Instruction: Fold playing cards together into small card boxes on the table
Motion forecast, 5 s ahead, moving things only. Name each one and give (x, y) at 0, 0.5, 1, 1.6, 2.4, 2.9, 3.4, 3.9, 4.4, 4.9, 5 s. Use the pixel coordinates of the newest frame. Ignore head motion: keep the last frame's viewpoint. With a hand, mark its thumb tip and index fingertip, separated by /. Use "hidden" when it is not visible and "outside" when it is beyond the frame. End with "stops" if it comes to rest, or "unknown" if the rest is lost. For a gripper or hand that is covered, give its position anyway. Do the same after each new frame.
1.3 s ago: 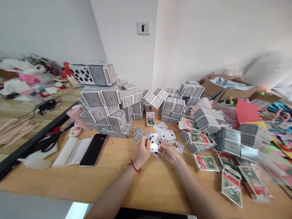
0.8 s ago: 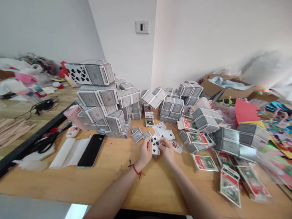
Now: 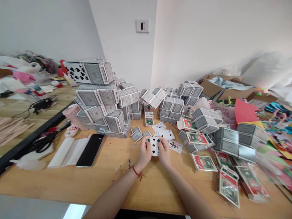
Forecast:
left hand: (149, 142)/(151, 138) (148, 143)/(151, 144) (153, 143)/(152, 141) (152, 142)/(148, 147) (149, 141)/(148, 142) (149, 141)/(152, 138) (148, 143)/(150, 145) (151, 144)/(152, 142) (153, 144)/(150, 148) (153, 143)/(153, 139) (152, 144)/(155, 140)
right hand: (159, 142)/(156, 140) (160, 141)/(157, 144) (157, 141)/(156, 143) (156, 144)/(156, 145) (157, 141)/(155, 140) (157, 141)/(156, 139) (158, 143)/(157, 142) (155, 143)/(155, 146) (155, 147)/(156, 148) (156, 144)/(155, 138) (157, 144)/(156, 137)

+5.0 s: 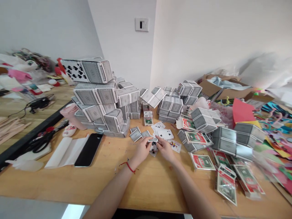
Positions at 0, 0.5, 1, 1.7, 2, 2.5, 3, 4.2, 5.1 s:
left hand: (151, 143)/(154, 139) (147, 141)/(151, 137) (147, 140)/(149, 137) (156, 150)/(154, 148) (155, 150)/(155, 150) (153, 151)/(153, 150) (153, 152)/(153, 150) (153, 153)/(154, 150) (156, 155)/(156, 148)
right hand: (156, 144)/(155, 136) (154, 145)/(154, 146) (158, 140)/(157, 140) (161, 139)/(162, 140) (159, 141)/(160, 141) (158, 142)/(160, 142) (157, 143)/(160, 143) (156, 145)/(159, 144) (155, 144)/(158, 143)

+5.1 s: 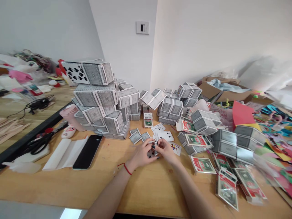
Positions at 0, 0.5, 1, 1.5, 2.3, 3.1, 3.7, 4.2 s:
folded pair of playing cards: (155, 148) (154, 145) (155, 144) (154, 145) (152, 144) (153, 143) (160, 139) (157, 136)
left hand: (156, 157)/(156, 150) (154, 150)/(156, 148) (153, 151)/(152, 139) (154, 152)/(153, 140) (149, 150)/(152, 139) (149, 149)/(153, 139) (114, 142)/(107, 148) (123, 144)/(120, 147)
right hand: (154, 147)/(158, 145) (153, 154)/(157, 135) (156, 149)/(158, 136) (155, 153)/(156, 136) (155, 145)/(154, 150) (154, 147)/(153, 150) (163, 139)/(162, 143) (159, 142)/(157, 138)

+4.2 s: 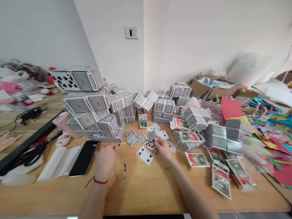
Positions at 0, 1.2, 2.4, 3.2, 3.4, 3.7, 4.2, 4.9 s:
six of spades playing card: (146, 155) (146, 155) (148, 143) (148, 143) (148, 143) (148, 145) stops
left hand: (119, 147)/(117, 150) (144, 153)/(144, 151) (146, 142)/(146, 142) (143, 143)/(143, 140) (143, 143)/(143, 144) (144, 144)/(143, 145) (145, 145)/(148, 143) (146, 145)/(146, 144)
right hand: (154, 142)/(153, 138) (154, 148)/(155, 141) (154, 142)/(154, 141) (152, 145)/(153, 145) (152, 145)/(152, 145) (152, 145)/(152, 144) (154, 145)/(154, 146) (152, 146)/(155, 148)

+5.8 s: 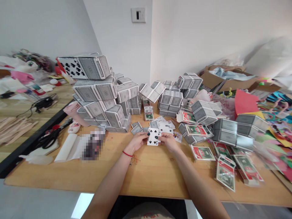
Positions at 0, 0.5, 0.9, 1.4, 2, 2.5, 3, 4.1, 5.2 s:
right hand: (157, 138)/(159, 139) (155, 137)/(159, 140) (157, 135)/(156, 138) (157, 135)/(155, 133) (157, 137)/(156, 139) (158, 137)/(155, 135) (159, 135)/(157, 135) (153, 139)/(153, 142) (157, 135)/(156, 132)

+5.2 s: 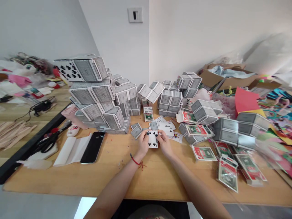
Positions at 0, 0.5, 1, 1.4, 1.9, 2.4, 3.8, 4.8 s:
left hand: (148, 136)/(151, 132) (150, 134)/(150, 130) (150, 135)/(150, 129) (150, 135)/(150, 128) (150, 135)/(149, 132) (150, 136)/(151, 134) (153, 138)/(152, 140) (149, 136)/(150, 137)
right hand: (157, 136)/(156, 133) (158, 134)/(157, 129) (158, 134)/(158, 127) (158, 135)/(158, 127) (158, 135)/(157, 132) (159, 136)/(158, 135) (153, 140)/(155, 142) (157, 136)/(156, 135)

